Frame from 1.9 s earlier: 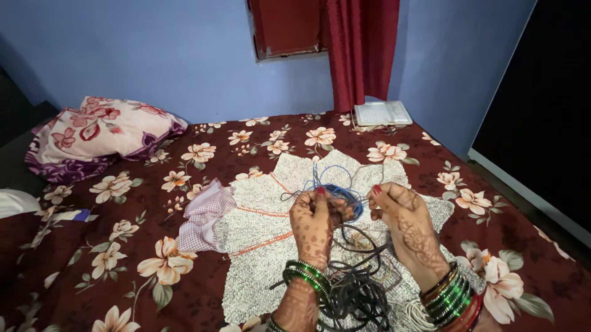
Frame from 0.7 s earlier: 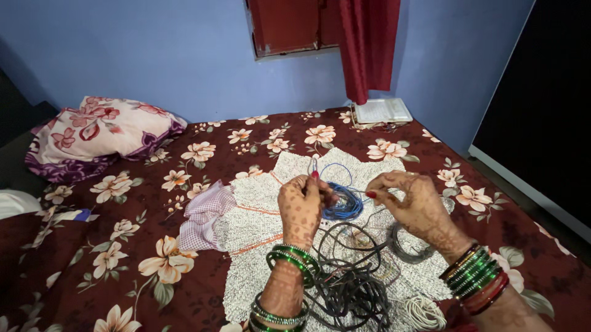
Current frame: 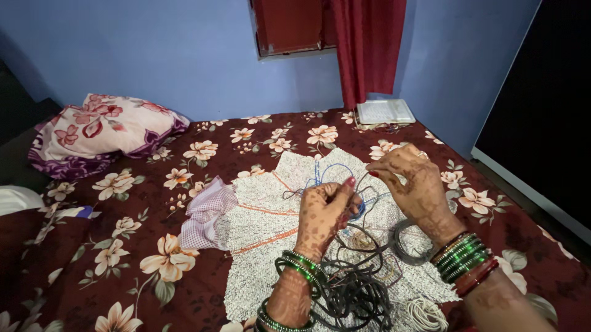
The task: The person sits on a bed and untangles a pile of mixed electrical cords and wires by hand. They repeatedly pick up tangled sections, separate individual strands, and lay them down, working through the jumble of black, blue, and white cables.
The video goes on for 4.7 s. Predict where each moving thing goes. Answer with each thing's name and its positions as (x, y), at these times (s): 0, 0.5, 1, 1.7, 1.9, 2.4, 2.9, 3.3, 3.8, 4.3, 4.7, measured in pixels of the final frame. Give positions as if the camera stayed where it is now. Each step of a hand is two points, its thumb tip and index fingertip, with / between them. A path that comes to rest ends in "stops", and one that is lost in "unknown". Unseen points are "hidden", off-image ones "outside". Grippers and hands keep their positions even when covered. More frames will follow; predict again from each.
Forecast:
thin red and blue twisted wire: (361, 181) (352, 186) (391, 110) (375, 178) (387, 148) (377, 159) (350, 190) (364, 173) (364, 167) (356, 186) (362, 184)
left hand: (353, 187)/(356, 199) (348, 186)/(355, 194) (357, 178)/(357, 169) (369, 177)/(367, 172) (350, 195)/(350, 193) (307, 200)/(310, 203) (335, 192)/(343, 198) (356, 227)/(369, 229) (341, 212)/(360, 202) (352, 198)/(357, 195) (355, 194)/(358, 195)
right hand: (376, 174)/(370, 167) (358, 197)/(348, 170) (434, 94)/(438, 102) (395, 190)/(390, 188) (434, 155)/(440, 160) (463, 149)/(450, 157) (359, 195)/(355, 192) (383, 159)/(380, 154) (402, 153)/(403, 155) (365, 208)/(362, 205) (382, 197)/(378, 194)

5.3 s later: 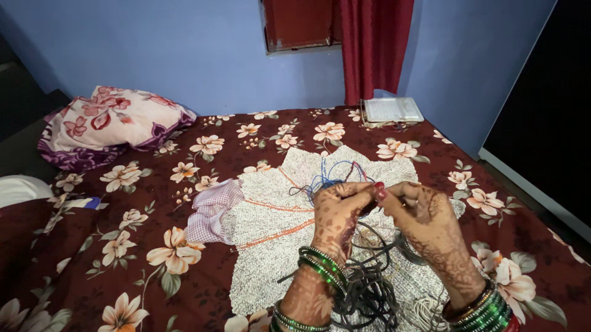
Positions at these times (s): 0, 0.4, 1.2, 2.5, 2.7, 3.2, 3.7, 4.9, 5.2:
thin red and blue twisted wire: (373, 182) (382, 179) (374, 166) (361, 177) (364, 196) (357, 198) (358, 203) (355, 217) (349, 215)
left hand: (373, 189)/(373, 185) (371, 188)/(367, 178) (361, 179)/(361, 170) (347, 185)/(349, 181) (350, 188)/(359, 188) (346, 193)/(357, 190) (355, 199)/(355, 204) (349, 211)/(350, 206) (348, 208)/(350, 208)
right hand: (383, 204)/(379, 204) (399, 187)/(399, 181) (401, 170)/(398, 164) (380, 190)/(380, 186) (370, 199)/(368, 193) (371, 200)/(364, 195) (366, 207)/(363, 201) (365, 211)/(357, 205) (353, 224)/(349, 217)

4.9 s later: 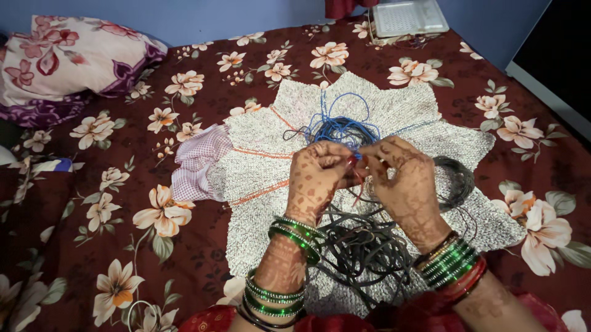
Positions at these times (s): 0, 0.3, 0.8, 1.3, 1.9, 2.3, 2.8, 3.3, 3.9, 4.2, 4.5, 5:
thin red and blue twisted wire: (358, 168) (350, 167) (352, 170) (359, 193) (355, 190) (355, 161) (365, 174) (375, 144) (362, 151) (363, 143) (369, 143) (379, 120)
left hand: (350, 159)/(351, 153) (348, 156)/(351, 156) (345, 169)/(346, 166) (351, 191)/(353, 188) (345, 202)/(343, 186) (314, 179)/(320, 171) (364, 184)/(366, 168) (362, 151)/(350, 158) (361, 141)/(355, 158) (362, 146)/(361, 151) (367, 146)/(361, 147) (359, 145)/(351, 150)
right hand: (371, 160)/(360, 152) (356, 180)/(350, 171) (359, 184)/(359, 174) (363, 198)/(362, 188) (368, 184)/(360, 178) (406, 161)/(399, 153) (380, 179)/(373, 173) (396, 176)/(395, 140) (376, 178)/(369, 170) (380, 169)/(380, 164) (382, 165)/(385, 163) (391, 153)/(397, 150)

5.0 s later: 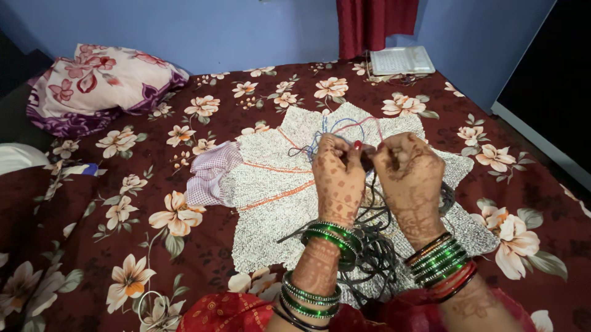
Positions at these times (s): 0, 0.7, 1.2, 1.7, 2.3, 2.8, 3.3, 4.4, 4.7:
thin red and blue twisted wire: (369, 129) (379, 145) (372, 128) (380, 127) (380, 134) (381, 132) (371, 140) (366, 141) (362, 157)
left hand: (355, 148)/(349, 150) (326, 134)/(324, 138) (367, 139)/(356, 128) (379, 147)/(374, 139) (372, 156)/(371, 138) (374, 161)/(369, 147) (368, 160)/(368, 158) (355, 155)/(349, 154) (337, 151)/(336, 155)
right hand: (378, 153)/(382, 151) (407, 143)/(406, 149) (388, 144)/(387, 137) (382, 152)/(381, 145) (386, 159)/(383, 153) (378, 156)/(376, 152) (375, 164)/(374, 162) (373, 167)/(374, 160) (405, 149)/(391, 153)

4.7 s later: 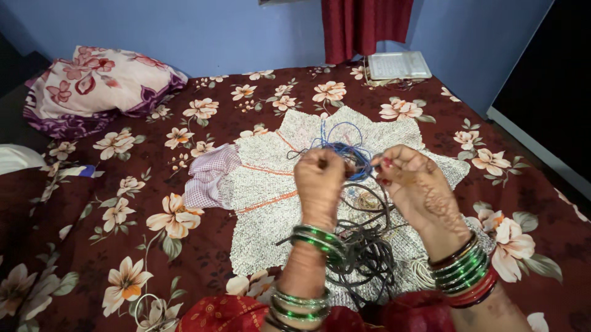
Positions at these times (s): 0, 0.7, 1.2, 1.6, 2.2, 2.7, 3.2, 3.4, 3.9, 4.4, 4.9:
thin red and blue twisted wire: (362, 160) (383, 151) (364, 157) (370, 162) (356, 140) (360, 158) (345, 156) (344, 163) (364, 191) (354, 194) (352, 186)
left hand: (338, 155)/(336, 158) (382, 169)/(384, 164) (361, 148)/(361, 151) (361, 153)/(362, 153) (351, 147)/(353, 142) (354, 166)/(353, 165) (358, 164)/(358, 154) (361, 176)/(363, 166) (364, 189)/(362, 191) (360, 195)/(367, 180) (349, 186)/(359, 177)
right hand: (404, 153)/(391, 157) (394, 144)/(394, 136) (375, 169)/(373, 166) (390, 165)/(384, 166) (377, 168)/(375, 160) (379, 167)/(376, 162) (378, 176)/(376, 167) (380, 182)/(376, 178) (380, 178)/(374, 182) (382, 184)/(380, 185) (372, 188)/(370, 187)

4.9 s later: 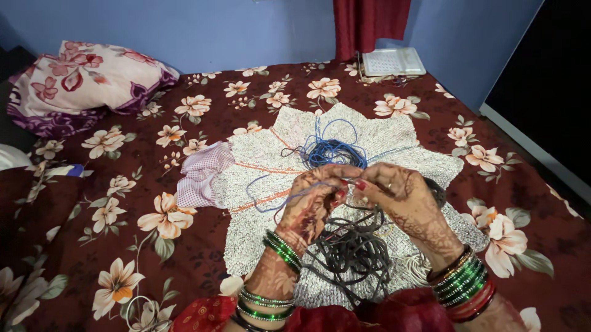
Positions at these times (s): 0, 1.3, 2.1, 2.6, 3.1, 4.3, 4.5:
thin red and blue twisted wire: (342, 184) (356, 175) (362, 175) (359, 170) (357, 174) (359, 197) (353, 191)
left hand: (339, 185)/(349, 176) (351, 173)/(357, 167) (366, 169)/(363, 167) (353, 174)/(346, 164) (356, 172)/(356, 175) (350, 205)/(353, 193) (335, 197)/(348, 186)
right hand: (362, 187)/(360, 185) (382, 180)/(375, 173) (381, 183)/(375, 173) (375, 175)/(376, 167) (362, 173)/(365, 165) (371, 190)/(363, 187) (363, 195)/(358, 190)

